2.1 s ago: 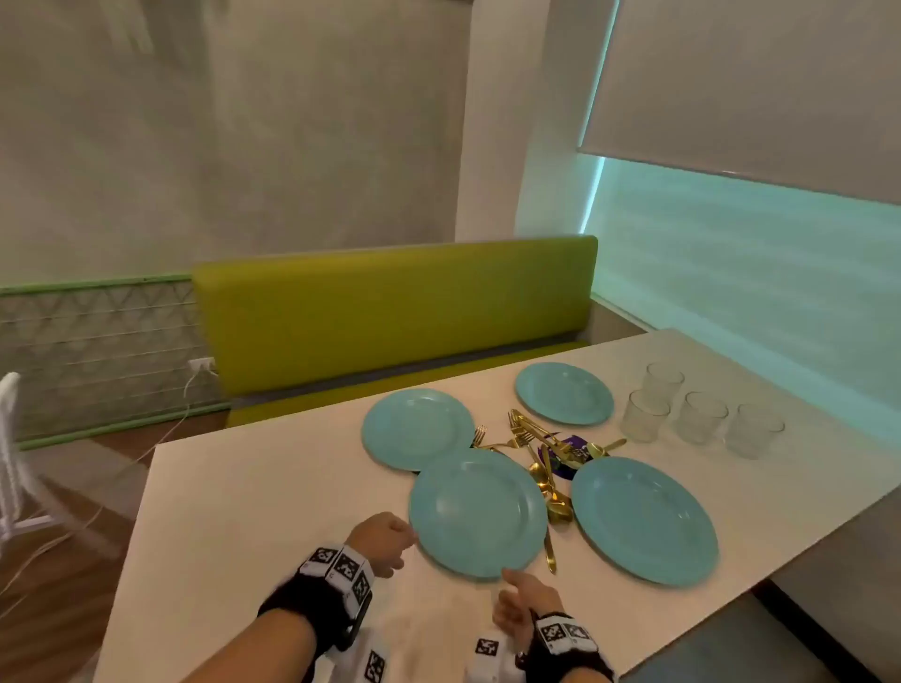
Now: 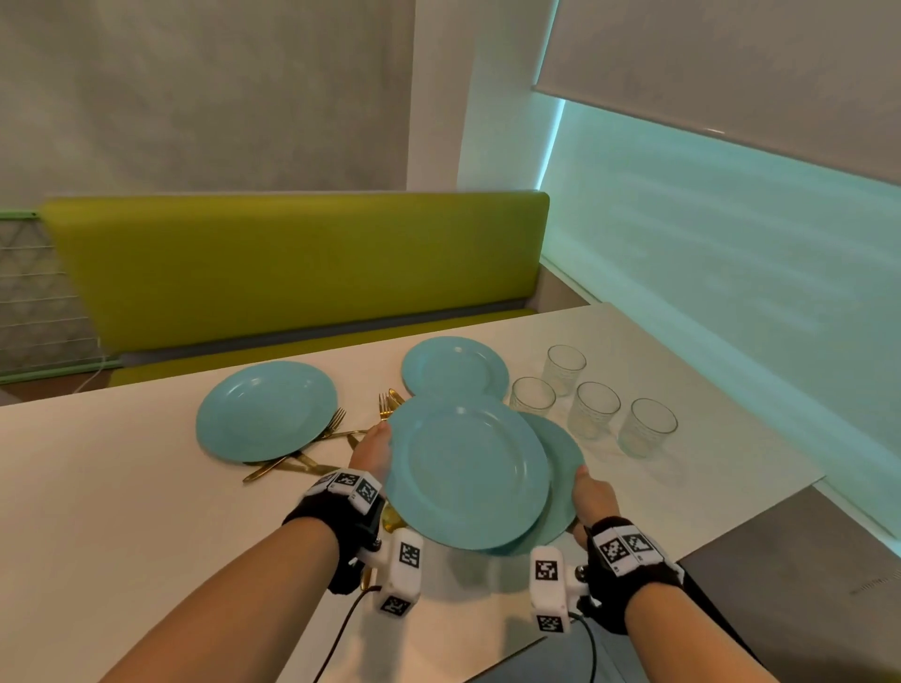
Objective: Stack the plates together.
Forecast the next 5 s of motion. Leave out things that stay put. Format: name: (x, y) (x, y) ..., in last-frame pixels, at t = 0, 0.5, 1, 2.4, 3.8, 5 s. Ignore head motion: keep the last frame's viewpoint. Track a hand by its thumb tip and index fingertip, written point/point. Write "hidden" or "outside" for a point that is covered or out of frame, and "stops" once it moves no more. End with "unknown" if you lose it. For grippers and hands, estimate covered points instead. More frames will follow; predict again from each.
teal plate: hidden (434, 454) (363, 450) (379, 381) (375, 372) (234, 489)
teal plate: (542, 486) (441, 456) hidden hidden hidden hidden
teal plate: (266, 410) (266, 410) (266, 410) (291, 371) hidden hidden
right hand: (572, 467)/(565, 493) (514, 457)/(501, 467) (399, 431)/(409, 435) (424, 354)/(427, 361) (483, 373)/(476, 381) (276, 455)/(273, 474)

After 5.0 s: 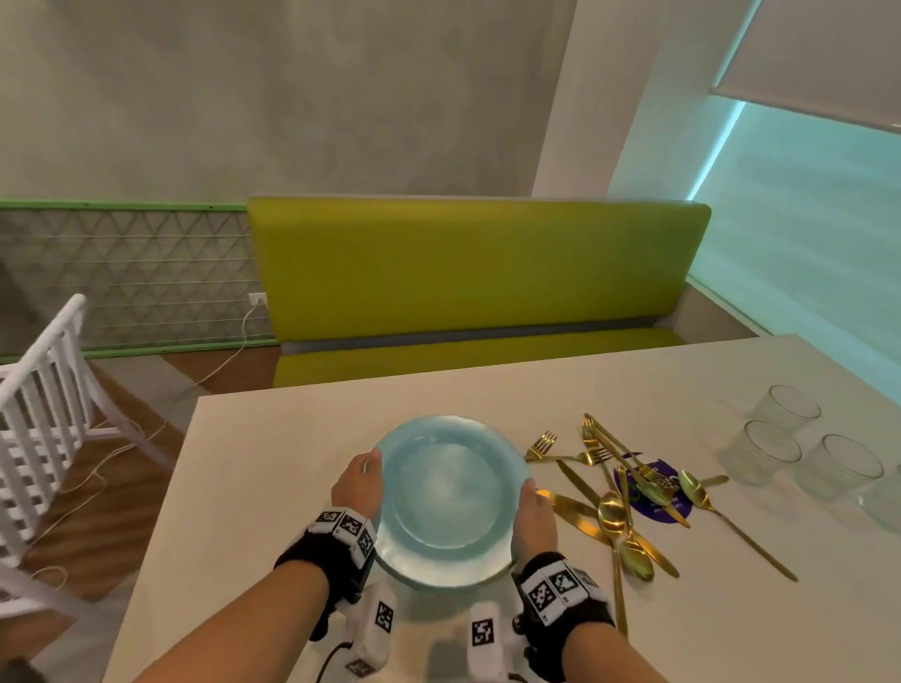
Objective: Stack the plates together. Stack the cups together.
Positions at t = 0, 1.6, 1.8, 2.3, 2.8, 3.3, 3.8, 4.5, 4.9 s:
teal plate: (448, 499) (311, 459) (312, 451) stops
clear glass cup: (760, 452) (760, 452) (760, 452) (760, 452) (760, 452) (760, 452) (745, 438) (651, 444) (476, 507)
clear glass cup: (838, 468) (838, 468) (838, 468) (838, 468) (838, 468) (838, 468) (843, 466) (818, 465) (605, 543)
left hand: (373, 451)/(376, 459) (203, 407)/(224, 440) (205, 410)/(232, 455) (358, 384)/(356, 386) (689, 443)/(659, 426) (783, 482)/(720, 428) (776, 463)/(735, 425) (702, 474)/(653, 426) (509, 560)/(473, 500)
right hand: (527, 480)/(510, 496) (364, 418)/(396, 434) (367, 417)/(398, 434) (481, 439)/(495, 442) (804, 515)/(802, 522) (856, 521)/(869, 522) (806, 481)/(853, 485) (767, 481)/(804, 474) (564, 572)/(602, 536)

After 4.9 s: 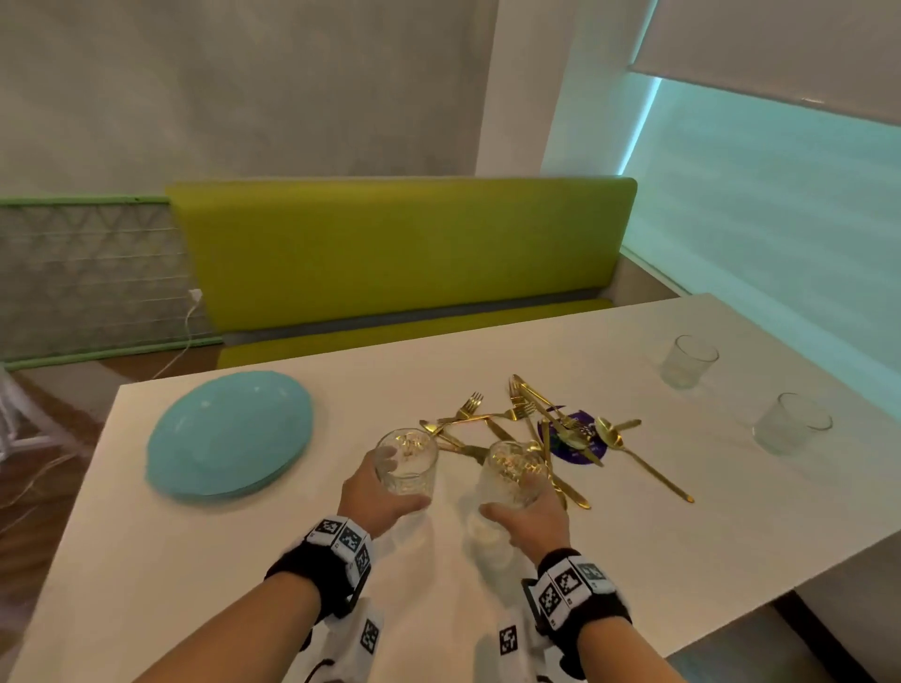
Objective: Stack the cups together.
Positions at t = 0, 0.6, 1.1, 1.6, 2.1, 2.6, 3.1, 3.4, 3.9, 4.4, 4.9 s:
clear glass cup: (405, 465) (257, 531) (235, 519) (228, 504) (234, 489) stops
clear glass cup: (510, 476) (345, 534) (289, 505) (277, 495) (281, 488) stops
left hand: (427, 504)/(397, 455) (264, 579)/(230, 523) (244, 560)/(202, 512) (232, 546)/(155, 504) (297, 408)/(282, 386) (558, 349)/(560, 346) (602, 346)/(601, 345) (612, 345)/(600, 341) (669, 369)/(632, 349) (687, 386)/(655, 364) (698, 387)/(657, 365)
right hand: (478, 509)/(518, 476) (322, 581)/(367, 525) (273, 548)/(322, 495) (263, 547)/(325, 489) (405, 491)/(430, 463) (639, 417)/(647, 415) (676, 387)/(715, 387) (670, 377)/(709, 370) (653, 383)/(672, 376) (663, 385)/(667, 375) (778, 456)/(815, 470)

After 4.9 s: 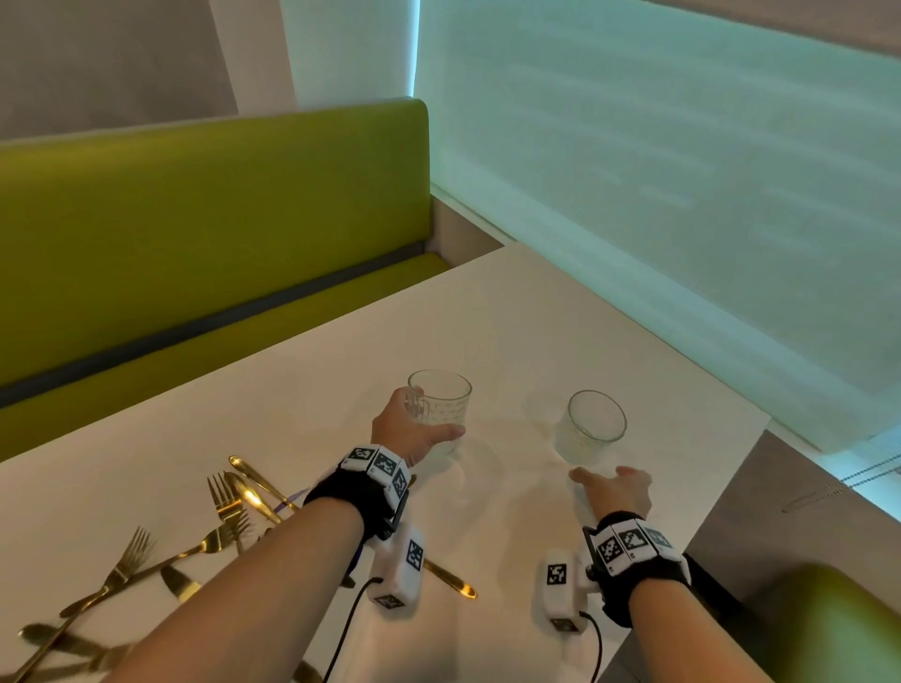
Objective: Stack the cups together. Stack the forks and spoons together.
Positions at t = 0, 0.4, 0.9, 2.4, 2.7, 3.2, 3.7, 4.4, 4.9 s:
clear glass cup: (438, 403) (430, 413) (297, 542) outside outside outside outside stops
clear glass cup: (590, 427) (591, 425) (490, 527) outside outside outside outside stops
left hand: (463, 427)/(420, 393) (455, 435)/(413, 401) (337, 582)/(290, 506) outside outside outside unknown
right hand: (577, 472)/(617, 472) (559, 439)/(615, 424) (452, 548)/(512, 505) outside outside outside outside outside/(177, 635) (169, 578)/(186, 583)

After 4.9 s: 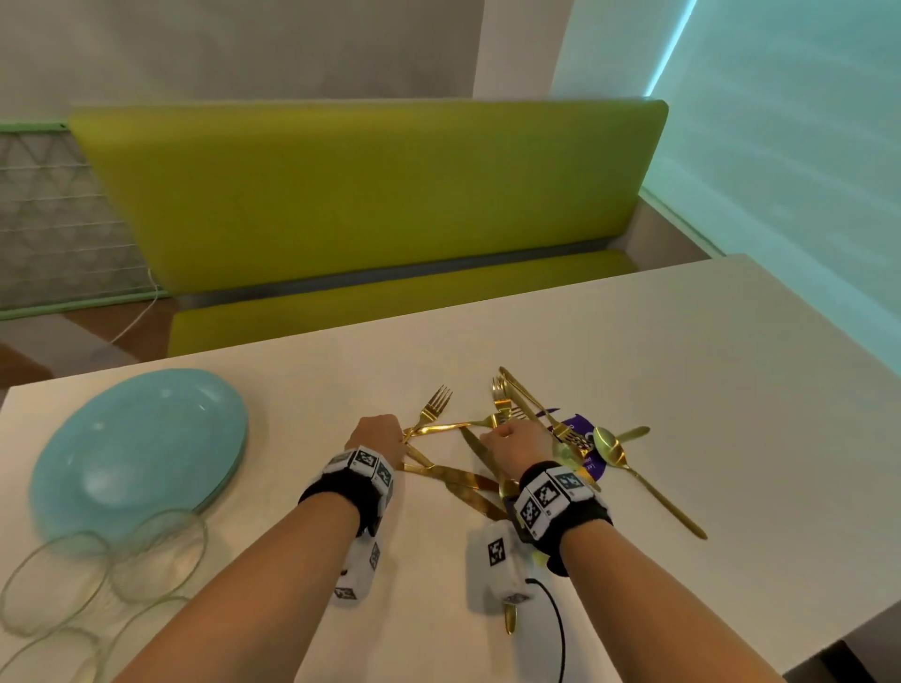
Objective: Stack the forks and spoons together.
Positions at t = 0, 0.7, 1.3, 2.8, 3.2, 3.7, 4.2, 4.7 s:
gold fork: (418, 424) (383, 379) (395, 382) (406, 389) (418, 386) (450, 397) (442, 392) (403, 369)
gold fork: (504, 404) (504, 404) (504, 404) (487, 402) (444, 390) (454, 395) hidden hidden
gold fork: (542, 410) (542, 410) (542, 410) (542, 410) (542, 410) (542, 410) (534, 400) (505, 395)
left hand: (398, 440)/(397, 445) (374, 394)/(373, 396) (388, 391)/(392, 394) (409, 389)/(415, 396) (421, 401)/(429, 389) (453, 420)/(454, 406) (437, 403)/(448, 403) (410, 373)/(405, 370)
right hand: (489, 431)/(489, 441) (452, 420)/(453, 437) (452, 429)/(451, 444) (491, 405)/(493, 407) (437, 387)/(442, 391) (454, 390)/(461, 399) (546, 412)/(545, 418) (523, 389)/(514, 390)

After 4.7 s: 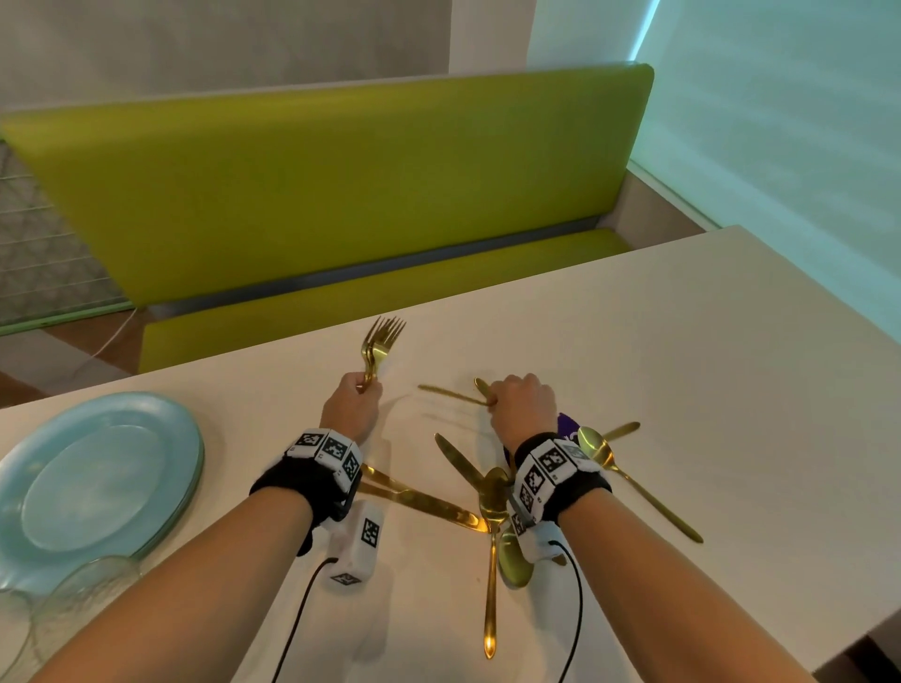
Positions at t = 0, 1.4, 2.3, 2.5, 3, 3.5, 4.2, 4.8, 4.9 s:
gold fork: (367, 377) (468, 425) (482, 431) (480, 431) hidden hidden hidden hidden hidden
gold spoon: (635, 482) (620, 473) (510, 433) (495, 433) (464, 432) (453, 429) (464, 431) hidden hidden
gold spoon: (598, 441) (598, 441) (598, 441) (598, 441) (598, 441) (582, 456) (489, 430) (447, 445) (434, 444)
left hand: (375, 382)/(372, 378) (475, 435)/(481, 440) (494, 435)/(505, 445) (492, 439)/(503, 453) (469, 431)/(475, 440) (455, 430)/(465, 437) (476, 438)/(483, 449) (457, 445)/(470, 464) (444, 443)/(454, 461)
right hand: (498, 393)/(490, 393) (621, 460)/(621, 466) (502, 433)/(502, 438) (489, 440)/(489, 443) (570, 435)/(567, 422) (579, 449)/(583, 439) (484, 434)/(487, 438) (460, 476)/(473, 470) (470, 507)/(489, 493)

